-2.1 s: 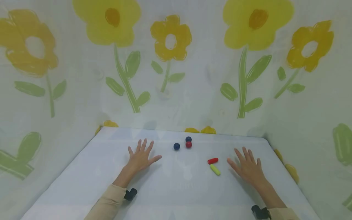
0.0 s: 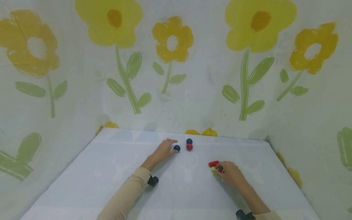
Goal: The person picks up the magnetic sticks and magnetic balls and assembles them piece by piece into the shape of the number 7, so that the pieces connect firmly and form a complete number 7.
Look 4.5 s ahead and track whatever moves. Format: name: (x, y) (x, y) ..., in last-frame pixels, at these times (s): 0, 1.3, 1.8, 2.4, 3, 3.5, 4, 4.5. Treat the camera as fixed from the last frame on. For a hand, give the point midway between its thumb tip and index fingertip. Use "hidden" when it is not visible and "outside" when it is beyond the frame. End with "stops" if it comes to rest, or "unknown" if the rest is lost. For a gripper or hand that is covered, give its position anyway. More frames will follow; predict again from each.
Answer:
dark blue magnetic ball: (177, 149) (176, 149) (177, 149) (177, 152) (176, 156) (177, 161) (178, 163) (179, 164)
left hand: (177, 148) (177, 150) (177, 150) (178, 154) (178, 158) (179, 162) (179, 165) (180, 166)

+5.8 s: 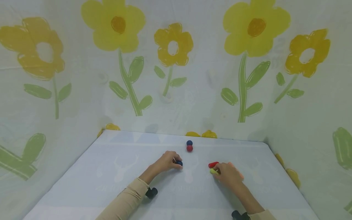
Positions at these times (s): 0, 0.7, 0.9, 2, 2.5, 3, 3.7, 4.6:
short yellow magnetic stick: (215, 172) (203, 169) (201, 168) (193, 165) (191, 164) (190, 164) stops
right hand: (214, 175) (201, 171) (199, 171) (191, 167) (189, 166) (188, 166) (185, 167) (190, 167)

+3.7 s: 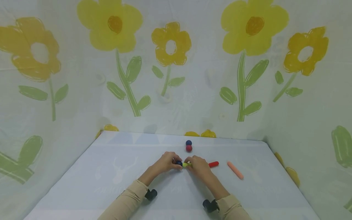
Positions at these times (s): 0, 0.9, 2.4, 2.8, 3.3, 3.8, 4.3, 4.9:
red magnetic ball: (189, 148) (189, 148) (189, 148) (190, 149) (191, 150) (193, 151) (197, 154) (198, 159)
right hand: (185, 167) (189, 167) (186, 151) (187, 152) (188, 152) (190, 153) (193, 156) (194, 161)

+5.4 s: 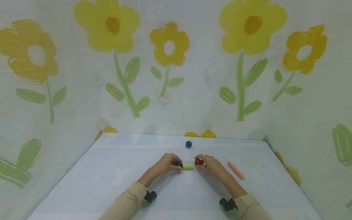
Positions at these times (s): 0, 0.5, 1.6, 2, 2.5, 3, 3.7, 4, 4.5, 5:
right hand: (194, 165) (195, 166) (195, 168) (195, 168) (196, 168) (201, 172) (208, 178) (210, 179) (214, 179) (220, 170)

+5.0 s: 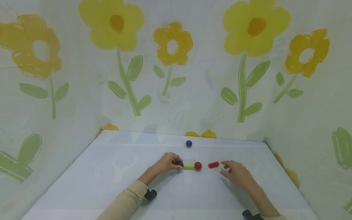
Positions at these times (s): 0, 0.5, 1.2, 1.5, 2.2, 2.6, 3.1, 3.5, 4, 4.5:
long peach magnetic stick: hidden hidden (233, 168) (233, 168) (233, 168) (232, 168) (227, 168) (222, 169) (218, 173) (214, 178)
right hand: (220, 170) (229, 164) (231, 166) (232, 168) (232, 168) (229, 166) (224, 167) (221, 169) (214, 172) (209, 175)

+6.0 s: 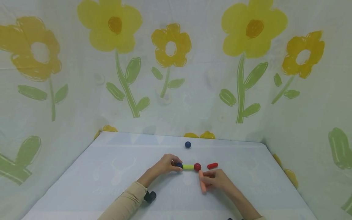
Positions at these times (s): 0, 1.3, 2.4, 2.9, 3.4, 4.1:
left hand: (181, 168) (182, 169) (182, 168) (181, 164) (189, 170) (196, 178)

